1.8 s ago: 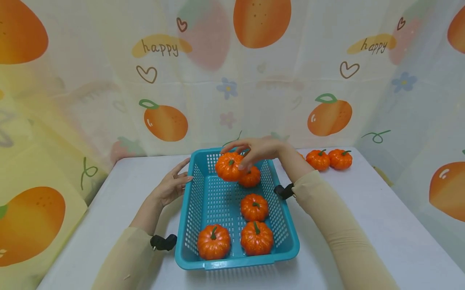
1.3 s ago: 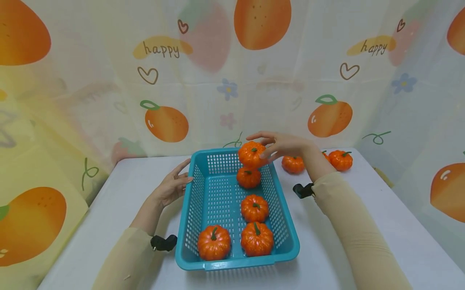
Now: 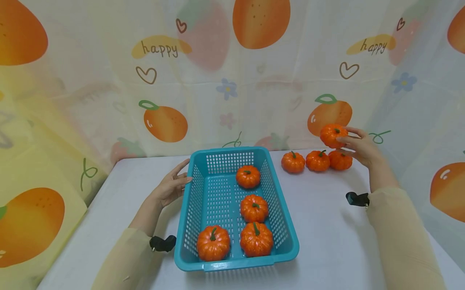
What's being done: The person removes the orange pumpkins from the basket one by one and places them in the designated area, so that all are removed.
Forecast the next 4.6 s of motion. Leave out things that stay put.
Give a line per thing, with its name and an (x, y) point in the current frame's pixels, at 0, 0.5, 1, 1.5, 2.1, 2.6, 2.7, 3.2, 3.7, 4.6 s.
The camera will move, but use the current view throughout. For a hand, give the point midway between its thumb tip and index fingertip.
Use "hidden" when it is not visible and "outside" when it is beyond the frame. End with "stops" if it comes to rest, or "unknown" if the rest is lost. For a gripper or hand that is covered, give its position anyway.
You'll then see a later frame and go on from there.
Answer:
small orange pumpkin: (334, 135) (366, 141) (370, 160) (366, 166) (364, 163) stops
right hand: (332, 131) (366, 139) (370, 156) (367, 163) (368, 162) (368, 162) (369, 162) (374, 156) (358, 138) (295, 129)

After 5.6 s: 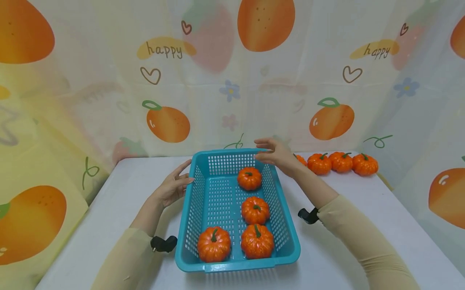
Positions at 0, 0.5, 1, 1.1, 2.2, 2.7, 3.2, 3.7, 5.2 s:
small orange pumpkin: (249, 179) (249, 179) (249, 179) (249, 179) (243, 181) (240, 177) (239, 167) (251, 156) (302, 170)
right hand: (251, 150) (239, 159) (236, 163) (235, 165) (236, 180) (235, 174) (235, 164) (248, 154) (298, 167)

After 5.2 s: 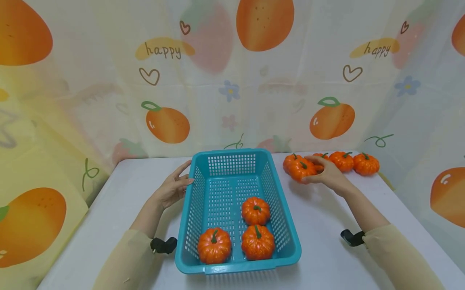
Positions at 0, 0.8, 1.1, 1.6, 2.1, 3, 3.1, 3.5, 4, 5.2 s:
small orange pumpkin: (302, 170) (302, 185) (303, 187) stops
right hand: (298, 167) (299, 182) (299, 183) (299, 183) (302, 176) (282, 169) (277, 169) (259, 181) (245, 195) (246, 215)

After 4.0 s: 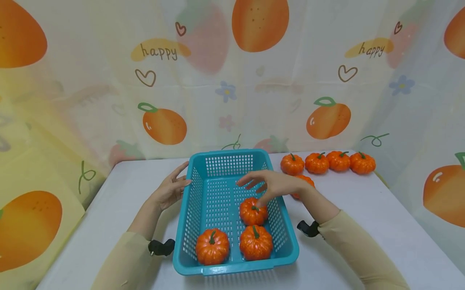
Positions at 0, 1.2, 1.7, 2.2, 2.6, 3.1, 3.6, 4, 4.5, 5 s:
small orange pumpkin: (254, 212) (253, 211) (247, 208) (244, 198) (250, 191) (265, 183) (281, 178) (296, 175) (314, 173) (330, 176)
right hand: (242, 195) (244, 216) (236, 207) (236, 195) (243, 189) (258, 179) (274, 173) (289, 169) (308, 167) (323, 170)

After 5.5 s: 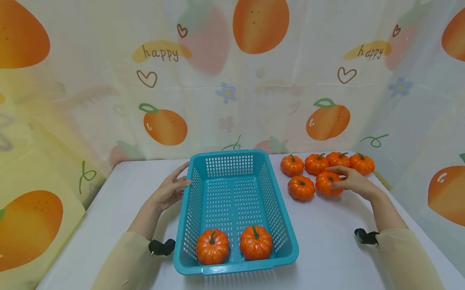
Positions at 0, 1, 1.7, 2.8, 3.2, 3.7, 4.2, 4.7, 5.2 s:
right hand: (322, 177) (320, 181) (321, 178) (298, 167) (281, 178) (262, 198) (244, 223) (242, 239) (247, 244)

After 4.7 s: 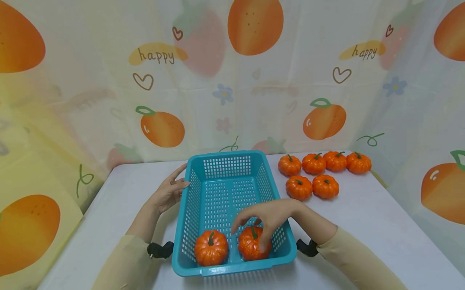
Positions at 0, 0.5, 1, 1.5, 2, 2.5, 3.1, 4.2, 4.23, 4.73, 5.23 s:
small orange pumpkin: (254, 243) (253, 243) (252, 242) (247, 234) (250, 215) (263, 194) (289, 171) (344, 165) (345, 166) (351, 177) (349, 182)
right hand: (241, 239) (245, 244) (243, 243) (239, 234) (242, 211) (259, 191) (285, 167) (340, 159) (341, 160) (349, 172) (347, 177)

